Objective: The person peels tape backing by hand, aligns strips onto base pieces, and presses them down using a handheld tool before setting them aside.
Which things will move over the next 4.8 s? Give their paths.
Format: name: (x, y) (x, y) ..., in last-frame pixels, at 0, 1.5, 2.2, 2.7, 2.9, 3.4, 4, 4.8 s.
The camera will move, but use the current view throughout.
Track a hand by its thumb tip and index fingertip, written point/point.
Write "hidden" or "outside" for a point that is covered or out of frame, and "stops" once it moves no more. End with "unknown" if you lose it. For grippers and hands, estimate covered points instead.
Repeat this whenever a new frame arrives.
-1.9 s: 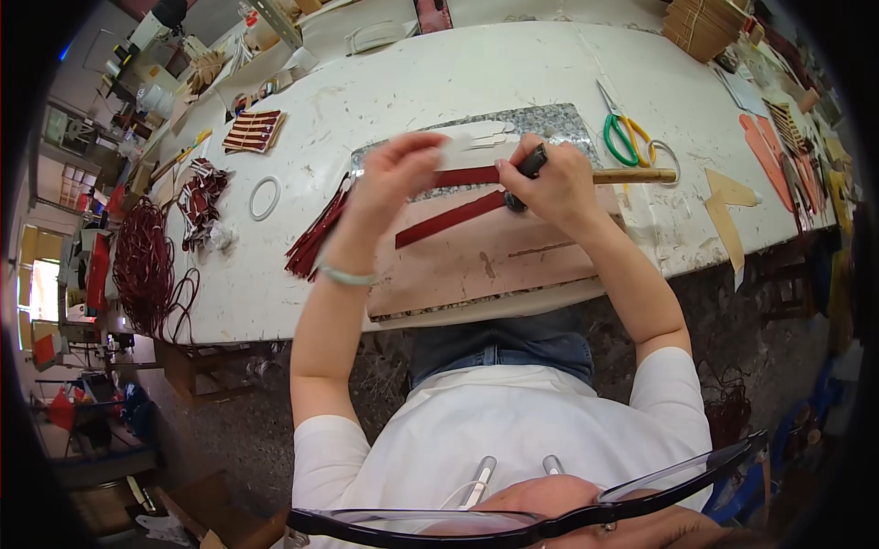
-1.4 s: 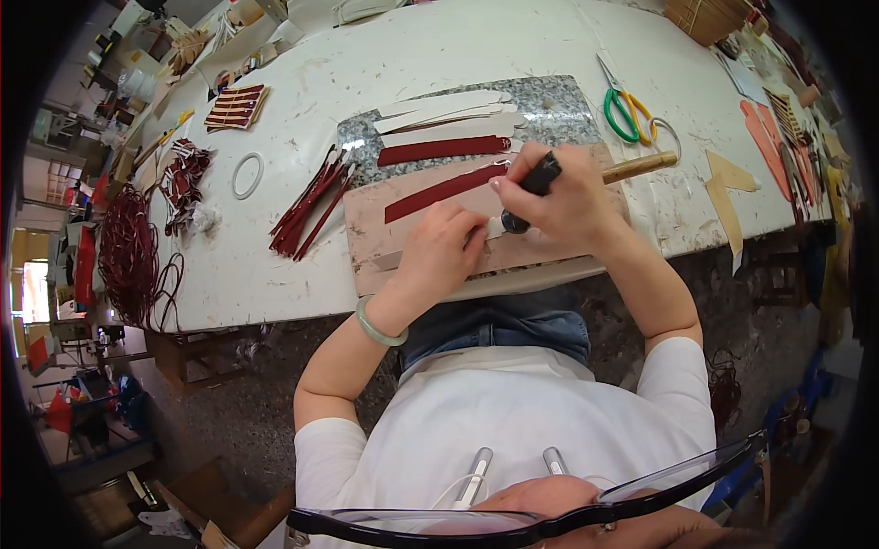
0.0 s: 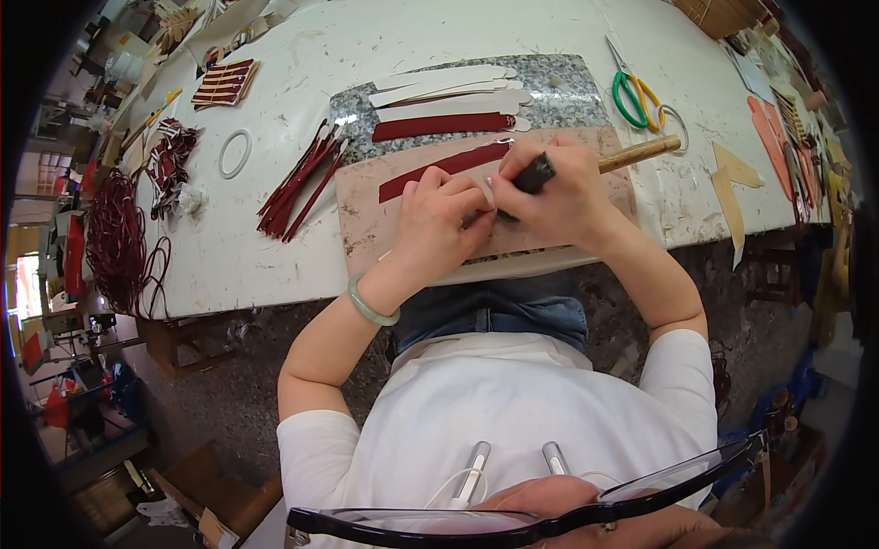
hammer with black head and wooden handle: (566, 170) (514, 169) (490, 165) (450, 174) (426, 194) (408, 201) (404, 201) (604, 180)
red leather strip with white backing: (446, 229) (427, 229) (421, 235) (408, 240) (405, 239) (406, 238) (404, 230) hidden
left hand: (488, 219)/(483, 216) (439, 232)/(435, 230) (404, 243)/(399, 242) (387, 259)/(381, 257) (380, 262)/(375, 263) (376, 268)/(371, 266) (348, 255)/(341, 243) (480, 168)/(466, 146)
right hand: (496, 182)/(514, 180) (431, 190)/(453, 187) (410, 199)/(426, 193) (374, 213)/(390, 209) (353, 236)/(368, 231) (338, 240)/(352, 234) (339, 250)/(351, 245) (566, 149)/(576, 158)

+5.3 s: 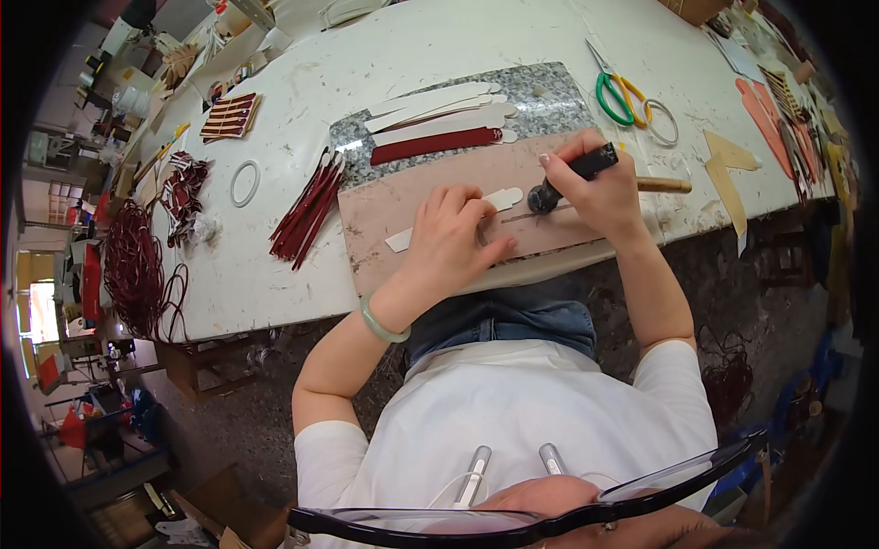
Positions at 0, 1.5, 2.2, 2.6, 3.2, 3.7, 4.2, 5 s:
hammer with black head and wooden handle: (602, 177) (573, 160) (578, 165) (565, 161) (552, 156) (525, 159) (494, 169) (449, 195)
red leather strip with white backing: (453, 220) (457, 225) (459, 228) (459, 226) (456, 228) (452, 231) (439, 238) (425, 243)
left hand: (500, 229)/(489, 211) (500, 219)/(499, 211) (497, 215)/(501, 204) (488, 221)/(487, 215) (464, 228)/(462, 220) (443, 238)/(440, 236) (424, 252)/(421, 249) (400, 276)/(397, 276)
right hand: (546, 161)/(560, 165) (510, 166)/(520, 163) (504, 178)/(522, 176) (494, 172)/(513, 172) (474, 173)/(495, 173) (443, 182)/(464, 180) (417, 203)/(435, 200) (375, 230)/(391, 226)

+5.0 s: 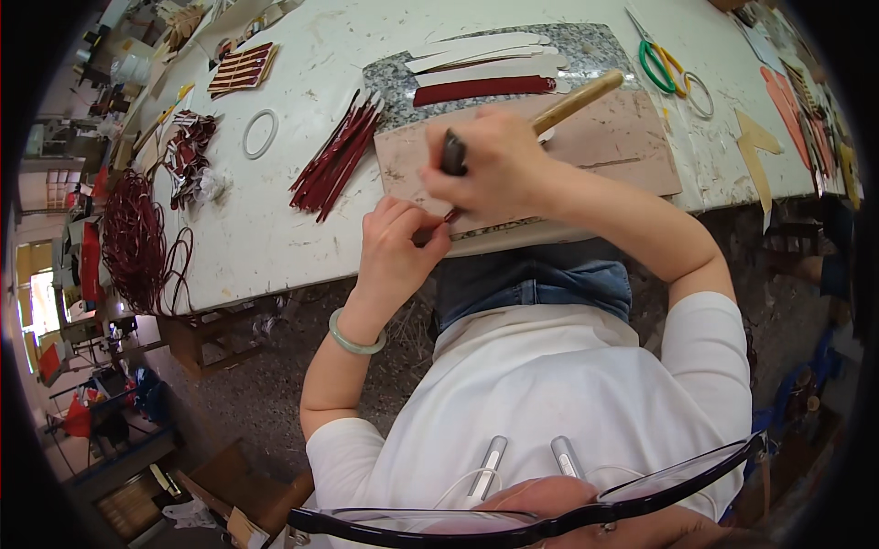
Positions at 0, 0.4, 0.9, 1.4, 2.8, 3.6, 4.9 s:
hammer with black head and wooden handle: (511, 136) (503, 148) (515, 139) (650, 130) (660, 131) (658, 133) (652, 84)
red leather strip with white backing: (483, 88) (483, 88) (483, 88) (483, 88) (483, 88) (483, 88) (487, 105)
crumpled white wad: (214, 187) (214, 187) (214, 187) (214, 187) (218, 193) (232, 195) (231, 164)
left hand: (440, 228)/(438, 228) (435, 237)/(434, 238) (439, 214)/(429, 208) (282, 202)/(277, 200) (213, 198)/(212, 194) (223, 200)/(220, 192) (524, 110)/(525, 96)
right hand: (424, 172)/(444, 166) (409, 195)/(437, 188) (439, 193)/(455, 183) (610, 100)/(620, 108) (626, 104)/(635, 116) (625, 105)/(633, 115) (592, 59)/(605, 67)

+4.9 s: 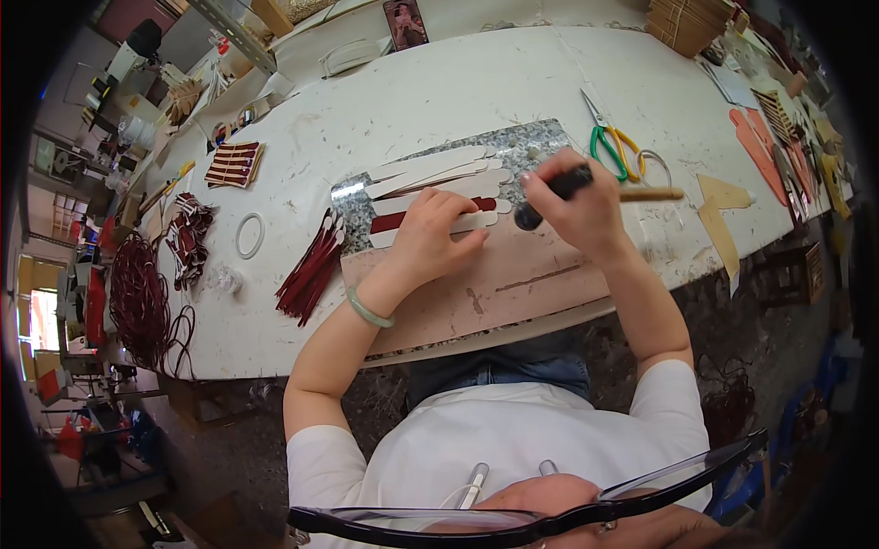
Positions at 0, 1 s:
hammer with black head and wooden handle: (588, 194) (549, 166)
red leather strip with white backing: (429, 213) (434, 233)
right hand: (527, 179)/(541, 183) (489, 158)/(507, 163)

